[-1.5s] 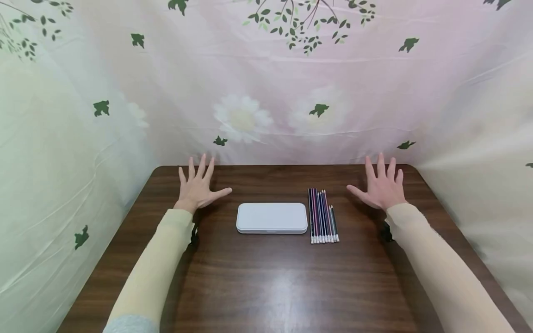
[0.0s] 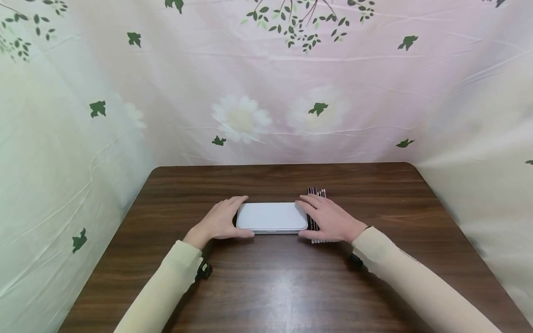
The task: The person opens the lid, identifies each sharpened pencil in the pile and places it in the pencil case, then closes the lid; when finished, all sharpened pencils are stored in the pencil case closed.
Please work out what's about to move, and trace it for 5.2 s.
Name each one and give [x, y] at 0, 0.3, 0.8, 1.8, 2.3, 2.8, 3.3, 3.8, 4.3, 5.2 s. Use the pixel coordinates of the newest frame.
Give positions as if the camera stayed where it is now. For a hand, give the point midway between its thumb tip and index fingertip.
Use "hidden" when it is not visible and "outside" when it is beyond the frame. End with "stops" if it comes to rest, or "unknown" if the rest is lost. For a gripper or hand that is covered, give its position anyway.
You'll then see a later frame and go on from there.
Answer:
white pencil case: [272, 217] [272, 217] [271, 217] [273, 216] [273, 216] [274, 216] [271, 215] [271, 211] [271, 204] [271, 202]
right hand: [302, 219] [297, 221] [297, 218] [298, 220] [298, 220] [299, 220] [298, 213] [301, 195] [305, 178] [304, 193]

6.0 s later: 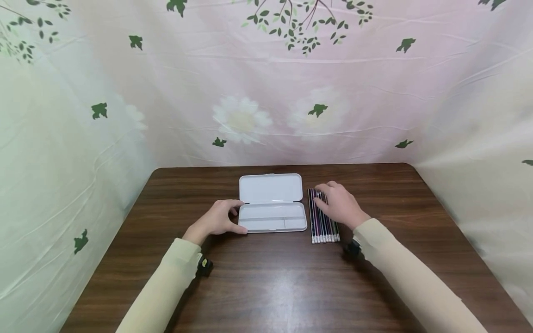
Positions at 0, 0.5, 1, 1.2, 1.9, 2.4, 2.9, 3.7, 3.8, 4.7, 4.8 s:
short dark pencil: hidden [336, 224] [337, 224] [340, 224] [347, 223] [337, 213] [307, 211] [266, 223] stops
right hand: [320, 194] [340, 219] [342, 219] [343, 218] [349, 219] [337, 207] [306, 210] [267, 226] [265, 226] [305, 215] [313, 215]

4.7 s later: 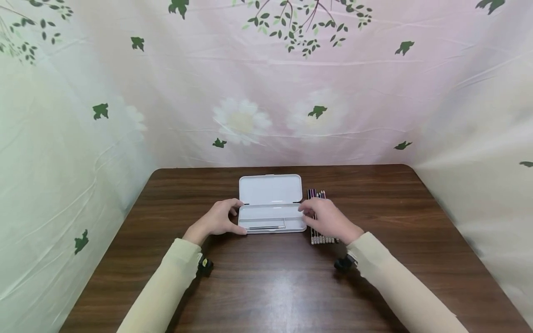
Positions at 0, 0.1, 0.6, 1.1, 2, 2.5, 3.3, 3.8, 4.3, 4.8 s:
short green pencil: [335, 225] [335, 225] [335, 226] [337, 225] [346, 221] [330, 213] [293, 216] [277, 223] [264, 224] [264, 226]
right hand: [305, 215] [313, 216] [337, 220] [341, 221] [351, 224] [334, 214] [295, 216] [278, 224] [267, 223] [268, 220]

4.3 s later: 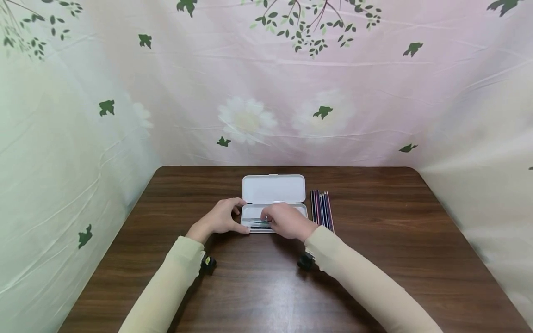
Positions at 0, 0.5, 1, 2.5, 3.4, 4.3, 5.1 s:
red striped pencil: [331, 216] [331, 216] hidden [339, 220] [344, 214] [302, 210] [275, 212]
right hand: [270, 223] [271, 220] [304, 213] [344, 220] [350, 217] [311, 212] [285, 211]

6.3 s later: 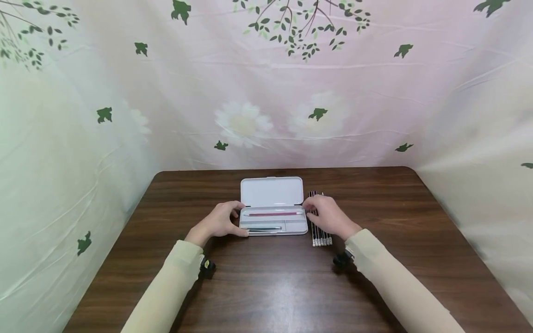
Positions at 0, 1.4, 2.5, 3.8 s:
pale lilac striped pencil: hidden [334, 219] [328, 208] [273, 218]
right hand: [310, 212] [338, 219] [340, 214] [282, 218]

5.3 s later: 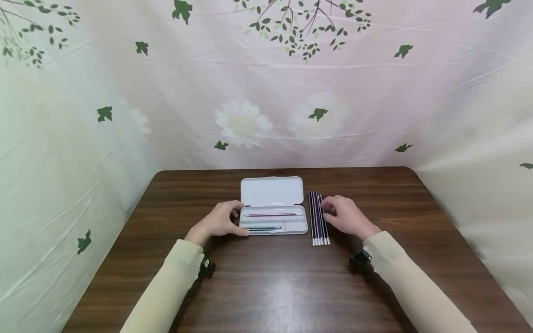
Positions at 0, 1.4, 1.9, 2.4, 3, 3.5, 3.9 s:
dark blue striped pencil: [324, 220] [324, 219] [331, 220] [334, 221] [338, 214] [328, 211] [316, 211]
right hand: [328, 212] [329, 215] [331, 216] [335, 217] [340, 212] [332, 212] [321, 212]

